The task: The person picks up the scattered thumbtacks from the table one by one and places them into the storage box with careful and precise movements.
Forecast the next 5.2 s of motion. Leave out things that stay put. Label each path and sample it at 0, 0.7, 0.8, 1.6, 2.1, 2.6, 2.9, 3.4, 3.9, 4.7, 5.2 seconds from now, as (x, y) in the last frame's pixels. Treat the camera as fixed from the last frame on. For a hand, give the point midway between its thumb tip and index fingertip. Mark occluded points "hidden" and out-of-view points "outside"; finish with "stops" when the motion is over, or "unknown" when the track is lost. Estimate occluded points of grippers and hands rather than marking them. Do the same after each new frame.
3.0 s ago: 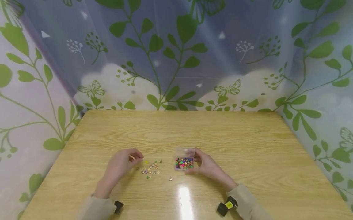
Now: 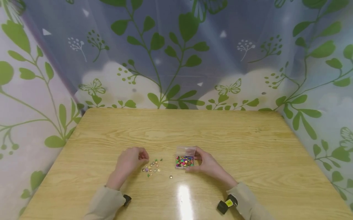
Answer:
yellow thumbtack: (147, 160) (168, 160) (175, 159) hidden hidden hidden hidden hidden hidden hidden hidden
green thumbtack: (156, 160) (156, 160) (156, 160) (156, 160) (156, 160) (157, 160) (163, 157) (179, 157) hidden hidden hidden
dark green thumbtack: (162, 159) (162, 159) (162, 159) (162, 159) (162, 159) (162, 159) (162, 159) (162, 159) (162, 159) (164, 158) (177, 157)
left hand: (149, 158) (169, 158) (174, 157) (159, 151) (158, 157) (158, 157) (163, 155) (179, 156) (165, 151) (165, 155) (177, 156)

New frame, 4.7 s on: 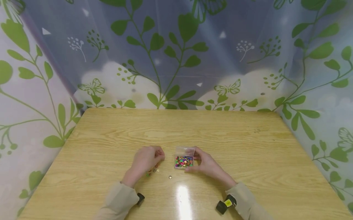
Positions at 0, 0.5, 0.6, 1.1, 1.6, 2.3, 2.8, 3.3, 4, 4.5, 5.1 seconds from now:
dark green thumbtack: (163, 158) (176, 157) (178, 157) hidden hidden hidden hidden hidden hidden hidden hidden
red thumbtack: hidden hidden hidden hidden (157, 163) (174, 158) hidden hidden hidden hidden hidden
metallic thumbtack: (153, 164) (153, 164) (153, 164) (153, 164) hidden hidden hidden hidden (153, 163) (169, 157) hidden
left hand: (165, 155) (176, 156) (176, 156) (163, 154) (158, 160) (173, 156) (180, 156) (166, 152) (156, 159) (169, 154) (179, 153)

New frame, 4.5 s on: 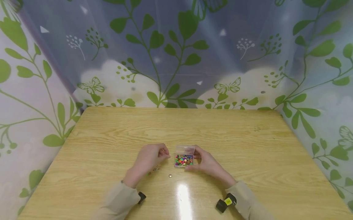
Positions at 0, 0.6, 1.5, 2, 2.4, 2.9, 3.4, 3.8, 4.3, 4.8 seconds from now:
dark-rimmed thumbtack: hidden hidden (150, 164) (151, 161) (160, 156) (178, 154) hidden hidden hidden hidden
pale thumbtack: hidden hidden hidden hidden hidden hidden hidden (146, 165) (148, 157) (172, 156)
left hand: (169, 153) (179, 152) (152, 160) (152, 158) (160, 155) (177, 153) (164, 151) (148, 160) (150, 155) (172, 155)

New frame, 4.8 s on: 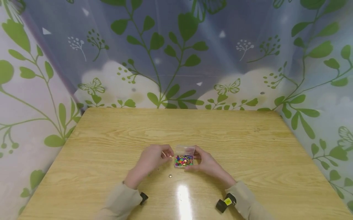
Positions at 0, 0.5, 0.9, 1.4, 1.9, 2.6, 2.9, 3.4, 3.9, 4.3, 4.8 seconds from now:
red-rimmed thumbtack: (156, 165) (156, 165) (156, 165) (155, 164) (165, 160) (185, 161) hidden hidden hidden hidden hidden
gold thumbtack: (158, 169) (158, 169) (158, 169) (158, 169) hidden hidden hidden (158, 169) (157, 166) (165, 161) (183, 158)
left hand: (172, 155) (176, 154) (161, 155) (157, 160) (165, 157) (186, 158) (177, 153) (158, 164) (158, 162) (164, 158) (184, 156)

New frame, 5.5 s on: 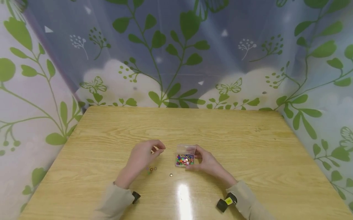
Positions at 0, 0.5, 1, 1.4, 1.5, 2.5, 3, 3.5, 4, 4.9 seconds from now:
dark-rimmed thumbtack: (144, 168) (144, 168) (144, 165) (156, 158) (160, 157) hidden hidden hidden hidden hidden
purple thumbtack: hidden (147, 168) (147, 168) hidden hidden hidden (148, 168) (148, 164) (162, 158) hidden
left hand: (165, 149) (146, 161) (145, 162) (157, 156) (161, 155) (165, 152) (150, 163) (149, 162) (162, 156) (165, 153)

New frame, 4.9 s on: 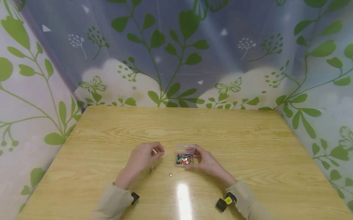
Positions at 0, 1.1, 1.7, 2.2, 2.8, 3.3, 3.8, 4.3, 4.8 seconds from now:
yellow thumbtack: hidden hidden hidden hidden (153, 164) (152, 159) (170, 157) (181, 156) hidden
left hand: (164, 152) (158, 153) (180, 155) (177, 151) (155, 161) (154, 157) (170, 155) (181, 156) (171, 150)

